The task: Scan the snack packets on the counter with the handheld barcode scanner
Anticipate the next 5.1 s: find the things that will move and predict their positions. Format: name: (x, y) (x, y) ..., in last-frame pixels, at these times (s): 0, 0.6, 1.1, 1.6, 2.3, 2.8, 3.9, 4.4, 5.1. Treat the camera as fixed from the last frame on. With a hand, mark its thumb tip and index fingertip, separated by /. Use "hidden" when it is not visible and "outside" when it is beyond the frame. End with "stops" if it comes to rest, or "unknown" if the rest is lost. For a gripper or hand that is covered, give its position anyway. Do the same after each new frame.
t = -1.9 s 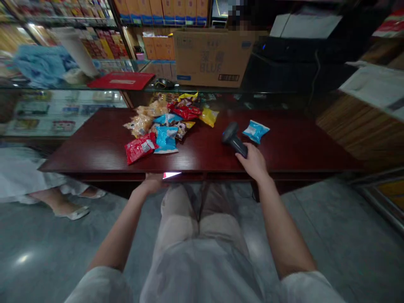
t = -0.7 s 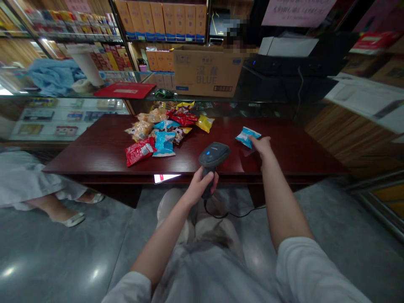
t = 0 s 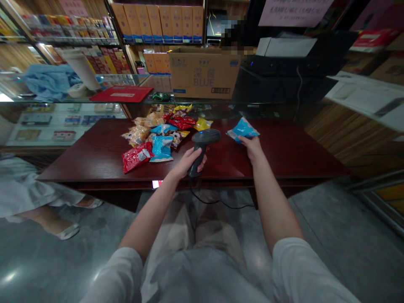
black handheld barcode scanner: (201, 146) (184, 141) (188, 144) (189, 146) (190, 147) (190, 147) (190, 146) (188, 143) (182, 140)
blue snack packet: (242, 130) (233, 133) (233, 132) (231, 132) (229, 133) (229, 134) (229, 135) (240, 134) (253, 133)
left hand: (203, 149)/(205, 152) (184, 136)/(192, 143) (187, 141)/(196, 147) (189, 141)/(198, 148) (190, 141)/(199, 149) (190, 142)/(198, 149) (189, 143)/(197, 150) (186, 137)/(195, 146) (178, 134)/(190, 140)
right hand: (236, 136)/(242, 131) (231, 134)/(233, 132) (232, 132)/(234, 130) (231, 133)/(232, 131) (229, 134)/(230, 132) stops

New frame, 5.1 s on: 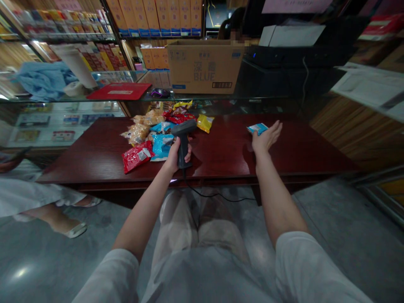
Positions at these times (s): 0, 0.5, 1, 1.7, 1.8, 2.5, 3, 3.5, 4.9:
black handheld barcode scanner: (184, 138) (186, 133) (191, 126) (192, 131) (192, 131) (194, 132) (194, 133) (187, 128) (171, 127)
blue snack packet: (258, 130) (262, 120) stops
yellow snack packet: (205, 123) (206, 122) (207, 124) (212, 122) (211, 120) (212, 119) (214, 118) (241, 121) (254, 126)
red snack packet: (179, 118) (179, 118) (179, 118) (179, 118) (179, 118) (179, 118) (179, 118) (179, 118) (187, 118)
left hand: (179, 132)/(192, 138) (182, 127)/(194, 133) (187, 121)/(198, 128) (189, 124)/(200, 131) (189, 123)/(201, 131) (193, 124)/(200, 133) (193, 124)/(201, 133) (183, 121)/(196, 129) (166, 120)/(179, 128)
right hand: (255, 130)/(275, 120) (205, 125)/(219, 121) (207, 131)/(211, 126) (217, 132)/(218, 123) (218, 131)/(217, 124) (219, 131)/(217, 126) (221, 129)/(219, 124) (245, 127)/(249, 119) (187, 125)/(195, 119)

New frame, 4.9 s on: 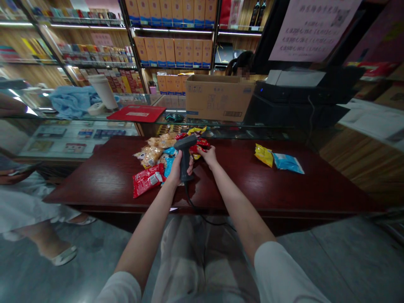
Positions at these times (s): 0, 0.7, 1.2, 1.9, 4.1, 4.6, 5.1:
black handheld barcode scanner: (185, 153) (203, 154) (214, 154) (215, 156) (195, 146) (195, 145) (211, 156)
red snack packet: (201, 145) (245, 151) (251, 151) (249, 146) (264, 146) stops
yellow snack packet: (196, 131) (196, 131) (196, 131) (196, 131) (196, 131) (213, 138) (247, 144)
left hand: (182, 147)/(192, 154) (202, 148)/(210, 155) (214, 148)/(222, 155) (215, 149)/(224, 156) (195, 137)/(200, 147) (193, 139)/(200, 147) (212, 150)/(217, 157)
right hand: (197, 148)/(205, 143) (246, 157)/(251, 148) (252, 153)/(257, 147) (244, 151)/(244, 158) (209, 143)/(218, 139) (209, 145)/(212, 141) (241, 154)/(243, 148)

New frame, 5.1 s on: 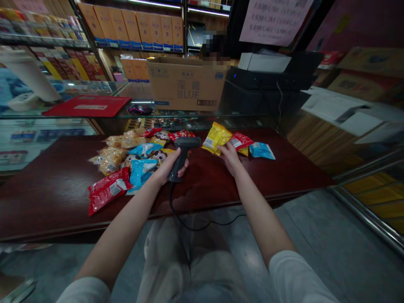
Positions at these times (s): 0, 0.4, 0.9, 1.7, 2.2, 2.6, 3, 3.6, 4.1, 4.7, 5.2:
black handheld barcode scanner: (182, 153) (183, 154) (180, 151) (177, 149) (163, 144) (164, 144) (171, 147) (175, 148) (182, 154) (185, 155) (185, 155)
yellow snack packet: (217, 138) (213, 141) (226, 140) (245, 150) (242, 152) stops
red snack packet: (182, 135) (182, 135) (182, 135) (180, 137) (178, 138) (183, 139) (208, 141) (211, 152) (215, 144) stops
left hand: (182, 146)/(190, 154) (183, 148)/(189, 156) (180, 144)/(190, 151) (177, 142)/(187, 149) (159, 135)/(171, 145) (161, 134)/(172, 146) (170, 139)/(180, 147) (175, 142)/(183, 149) (182, 147)/(191, 155) (186, 151)/(192, 158) (187, 151)/(194, 157)
right hand: (216, 147)/(218, 141) (213, 148)/(214, 142) (225, 142)/(233, 137) (254, 151)/(263, 141) (182, 137)/(194, 132) (188, 145)/(197, 132) (218, 150)/(215, 137) (213, 155)/(221, 147) (216, 148)/(225, 140) (216, 149)/(223, 140) (217, 149)/(225, 138)

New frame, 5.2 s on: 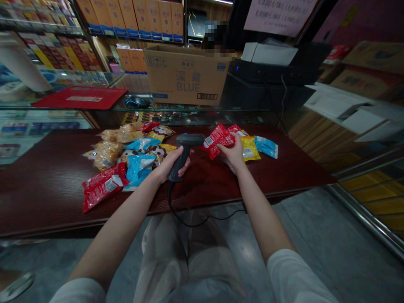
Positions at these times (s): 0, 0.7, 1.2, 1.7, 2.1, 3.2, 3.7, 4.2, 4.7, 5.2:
black handheld barcode scanner: (184, 151) (161, 144) (143, 134) (148, 138) (178, 138) (186, 149) stops
red snack packet: (218, 140) (246, 139) (250, 133) stops
yellow and brown snack packet: (163, 153) (163, 153) (163, 153) (168, 147) (229, 132) (239, 136) (237, 134) (232, 137) (207, 163) (222, 135)
left hand: (186, 147)/(194, 153) (165, 136)/(169, 141) (147, 123)/(150, 134) (150, 131)/(155, 140) (180, 131)/(188, 139) (189, 145)/(196, 149) stops
right hand: (217, 145)/(226, 133) (250, 137)/(254, 131) (193, 143)/(193, 137) (176, 143)/(180, 141) (234, 127)/(236, 128) (249, 126)/(239, 131) (241, 131)/(237, 128) (237, 132)/(232, 128) (210, 156)/(207, 144) (220, 139)/(220, 135)

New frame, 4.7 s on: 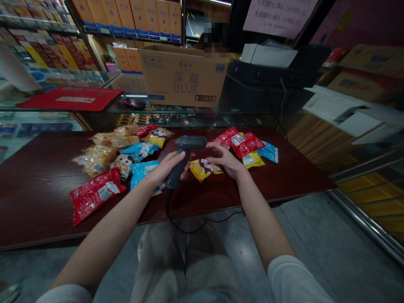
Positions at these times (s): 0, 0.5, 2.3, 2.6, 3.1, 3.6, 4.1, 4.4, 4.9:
black handheld barcode scanner: (183, 156) (183, 154) (129, 115) (136, 127) (159, 136) (155, 127) (156, 139) (162, 138) (182, 142)
yellow and brown snack packet: (205, 168) (221, 139) (236, 137) (237, 137) (236, 136) (227, 139) (220, 156) stops
yellow and brown snack packet: (158, 136) (158, 136) (158, 136) (158, 136) (158, 136) (158, 136) (188, 141) (212, 129) (223, 132)
blue snack packet: (140, 151) (140, 151) (140, 151) (140, 151) (170, 159) (177, 162) stops
left hand: (189, 153)/(194, 156) (188, 151)/(194, 155) (138, 121)/(135, 125) (144, 126)/(140, 131) (168, 133)/(165, 140) (164, 128)/(160, 136) (164, 137)/(163, 147) (171, 131)/(168, 142) (188, 140)/(193, 143)
right hand: (209, 161)/(205, 149) (219, 143)/(219, 138) (236, 141)/(243, 136) (237, 140)/(244, 136) (235, 139)/(244, 132) (214, 143)/(215, 132) (190, 143)/(192, 137) (214, 140)/(219, 128) (233, 142)/(226, 142)

